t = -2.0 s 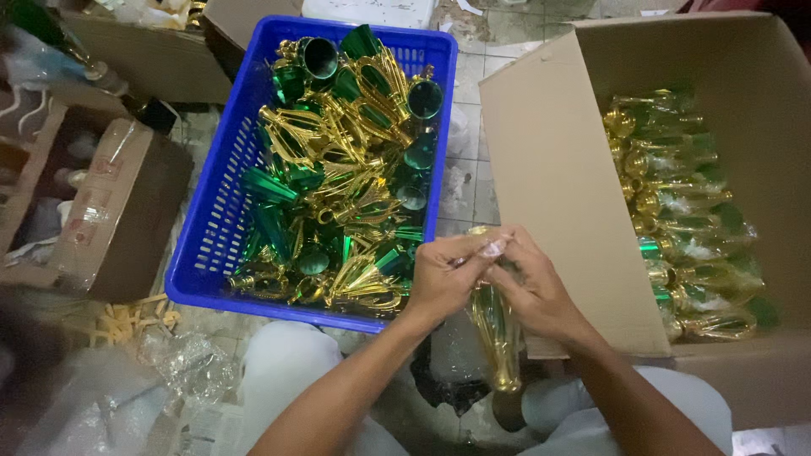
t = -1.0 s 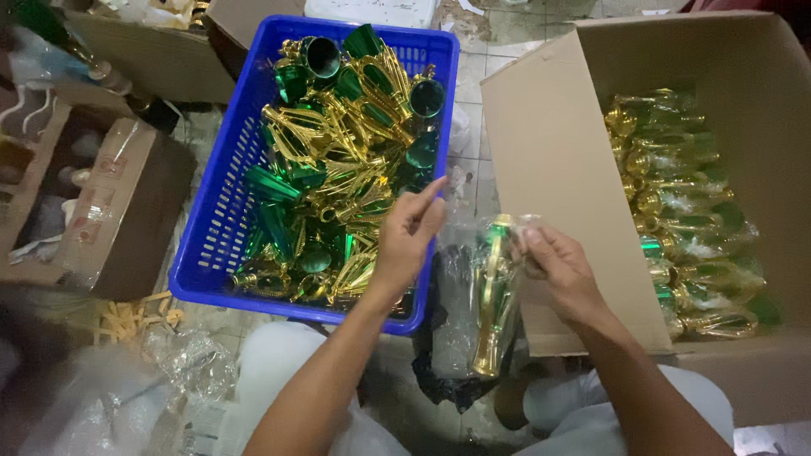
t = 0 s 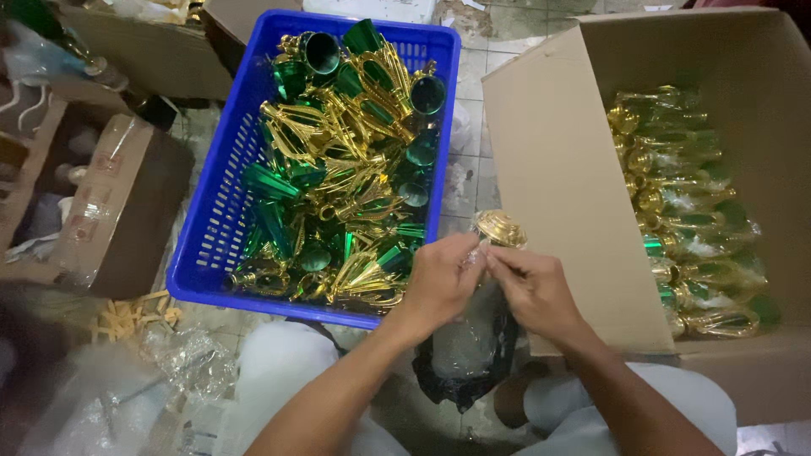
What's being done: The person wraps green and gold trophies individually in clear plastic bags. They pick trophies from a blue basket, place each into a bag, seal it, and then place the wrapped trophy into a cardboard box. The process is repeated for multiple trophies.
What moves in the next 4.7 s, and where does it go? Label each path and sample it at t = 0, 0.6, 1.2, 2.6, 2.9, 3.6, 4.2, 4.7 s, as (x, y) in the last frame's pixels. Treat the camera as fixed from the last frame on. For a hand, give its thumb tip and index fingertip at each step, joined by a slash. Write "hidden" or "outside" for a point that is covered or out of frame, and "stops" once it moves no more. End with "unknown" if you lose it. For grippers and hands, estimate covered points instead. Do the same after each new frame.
green and gold trophy in clear bag: (489, 251) (473, 258) (466, 245) (473, 269) (480, 274) (482, 292) (491, 275) (488, 270)
left hand: (493, 250)/(472, 270) (470, 254)/(472, 250) (474, 271)/(477, 266) (475, 252)/(477, 261) (480, 261)/(487, 247) (513, 282)/(495, 268) (507, 278)/(508, 263) (496, 254)/(499, 255)
right hand: (493, 263)/(478, 257) (501, 252)/(481, 224) (466, 291)/(452, 267) (486, 272)/(484, 263) (493, 266)/(489, 267) (500, 263)/(492, 265) (506, 263)/(500, 262) (495, 264)/(516, 233)

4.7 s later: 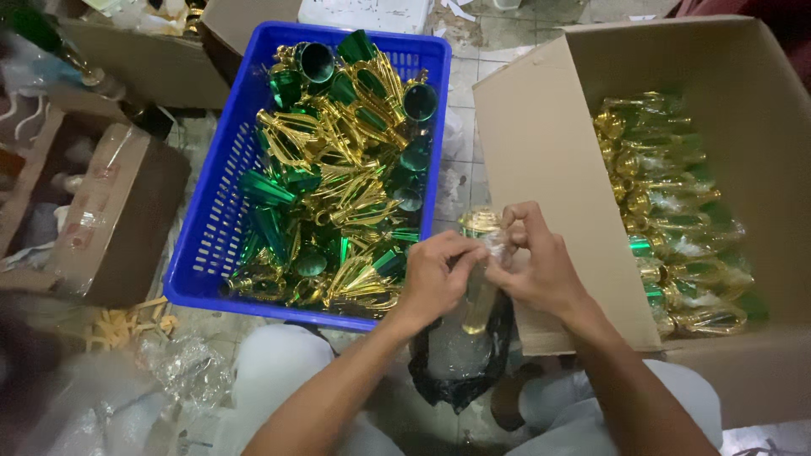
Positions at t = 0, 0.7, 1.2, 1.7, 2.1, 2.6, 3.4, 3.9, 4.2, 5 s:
green and gold trophy in clear bag: (479, 271) (459, 273) (456, 267) (471, 296) (470, 279) (485, 285) (470, 245) (460, 260) (455, 267) (474, 236)
left hand: (486, 256)/(489, 256) (457, 255)/(451, 263) (457, 259)/(453, 261) (469, 263)/(465, 272) (474, 254)/(469, 270) (481, 271)/(478, 267) (461, 257)/(474, 250) (424, 223)/(434, 224) (444, 231)/(447, 232) (459, 244)/(455, 251)
right hand: (485, 266)/(505, 235) (465, 259)/(466, 257) (467, 257)/(458, 248) (471, 289)/(481, 253) (474, 269)/(486, 247) (489, 272)/(505, 243) (487, 255)/(482, 251) (483, 251)/(483, 251) (465, 261)/(461, 268) (488, 255)/(481, 236)

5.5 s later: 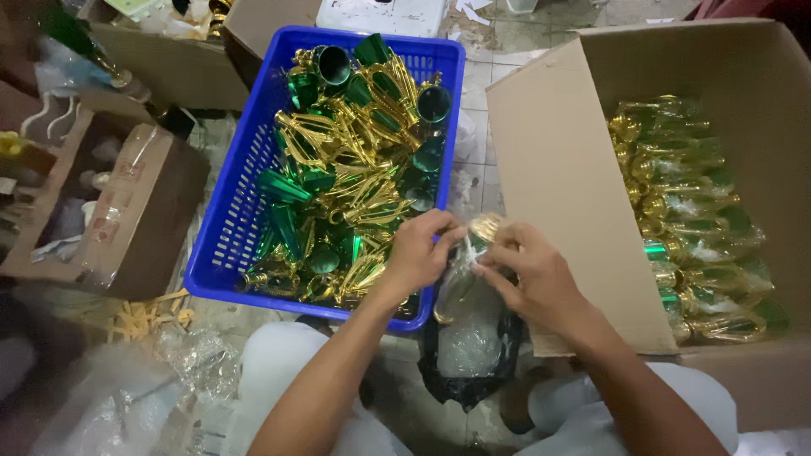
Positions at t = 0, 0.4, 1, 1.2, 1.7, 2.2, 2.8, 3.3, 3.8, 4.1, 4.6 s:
green and gold trophy in clear bag: (466, 266) (455, 294) (462, 240) (481, 270) (469, 254) (468, 258) (498, 281) (478, 246) (478, 263) (479, 265) (490, 303)
left hand: (467, 236)/(458, 242) (478, 247)/(467, 253) (468, 249)/(467, 250) (470, 257)/(466, 256) (490, 271)/(487, 267) (475, 258)/(480, 258) (489, 272)/(494, 264) (483, 251)/(484, 249) (480, 247)/(483, 250) (484, 250)/(484, 253) (491, 253)/(487, 262)
right hand: (481, 270)/(488, 267) (479, 279)/(482, 289) (485, 262)/(484, 248) (477, 266)/(480, 257) (481, 269)/(484, 272) (483, 267)/(479, 268) (496, 252)/(497, 264) (489, 255)/(507, 255) (487, 252)/(488, 243) (488, 253)/(492, 243) (486, 277)/(499, 253)

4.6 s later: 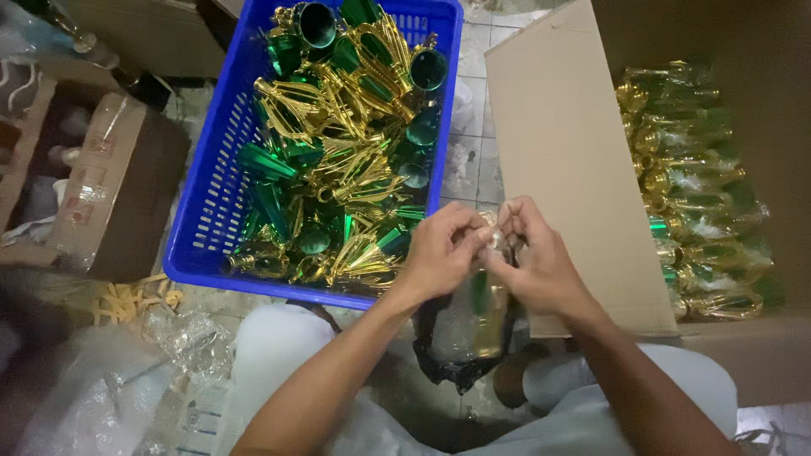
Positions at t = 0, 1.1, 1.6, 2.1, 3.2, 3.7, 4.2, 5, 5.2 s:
green and gold trophy in clear bag: (488, 286) (474, 242) (480, 238) (617, 270) (631, 208) (627, 208) (616, 212) (631, 225) (631, 225)
left hand: (490, 235)/(485, 244) (468, 211)/(460, 221) (430, 189)/(439, 202) (477, 197)/(458, 189) (404, 244)/(383, 218) (404, 247)/(383, 223) (413, 243)/(389, 218) (453, 268)/(431, 229) (438, 273)/(411, 238)
right hand: (484, 259)/(499, 234) (490, 249)/(492, 250) (482, 263)/(548, 180) (619, 270)/(638, 256) (609, 225)/(596, 204) (602, 236)/(593, 193) (592, 229)/(585, 224) (616, 216)/(605, 206) (546, 285)/(535, 267)

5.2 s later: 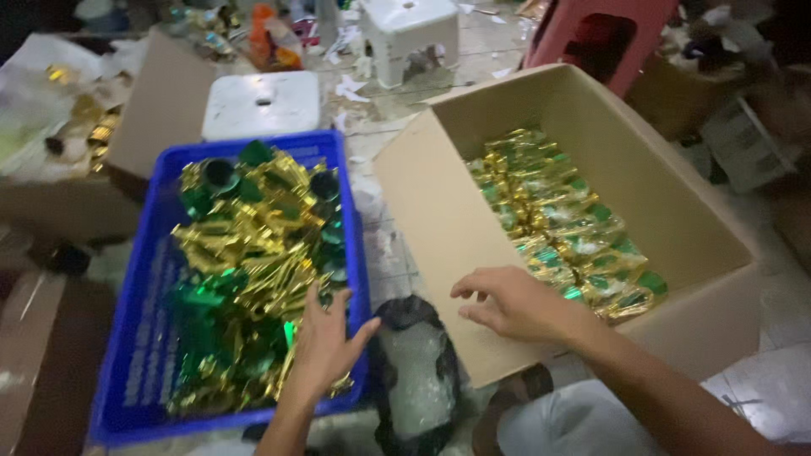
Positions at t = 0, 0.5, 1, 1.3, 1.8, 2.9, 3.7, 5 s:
clear plastic bag: hidden hidden (421, 349) (409, 338) (383, 275) (433, 247) (474, 271) (429, 278)
left hand: (378, 324)/(350, 297) (297, 342)/(273, 318) (298, 347)/(279, 326) (337, 332)/(327, 309) (367, 279)/(356, 256) (425, 298)/(441, 280) (493, 388)/(477, 393) (366, 270)/(370, 279)
right hand: (464, 316)/(455, 302) (420, 359)/(419, 344) (421, 342)/(424, 341) (426, 322)/(435, 324) (427, 257)/(429, 268) (442, 228)/(438, 211) (436, 217)/(446, 208) (366, 359)/(380, 242)

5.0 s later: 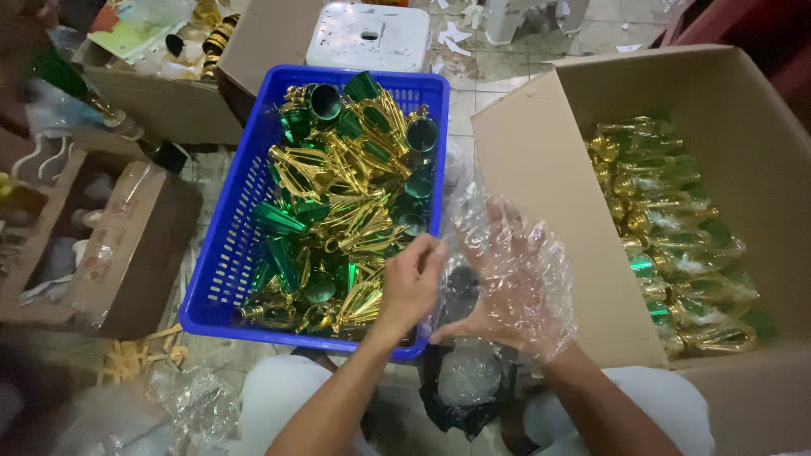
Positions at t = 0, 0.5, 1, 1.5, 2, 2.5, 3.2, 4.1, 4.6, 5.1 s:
clear plastic bag: (507, 272) (449, 226) (431, 228) (435, 259) (389, 291) (390, 293) (145, 232) (191, 243) (236, 218) (249, 214)
green and gold trophy: (364, 299) (364, 299) (364, 299) (364, 299) (364, 299) (364, 299) (367, 294) (360, 285) (318, 216) (288, 218)
left hand: (444, 255)/(445, 264) (365, 221)/(380, 230) (354, 224)/(364, 234) (351, 246)/(355, 253) (424, 303)/(392, 275) (363, 292)/(360, 284) (93, 276)/(87, 278) (147, 251)/(157, 246) (295, 247)/(292, 233) (300, 259)/(304, 253)
right hand: (432, 341)/(461, 230) (580, 301)/(501, 250) (535, 279)/(503, 264) (509, 230)/(506, 229) (429, 269)/(450, 267) (407, 285)/(417, 273) (378, 289)/(388, 276) (352, 292)/(372, 281) (322, 237)/(354, 213) (292, 241)/(303, 220)

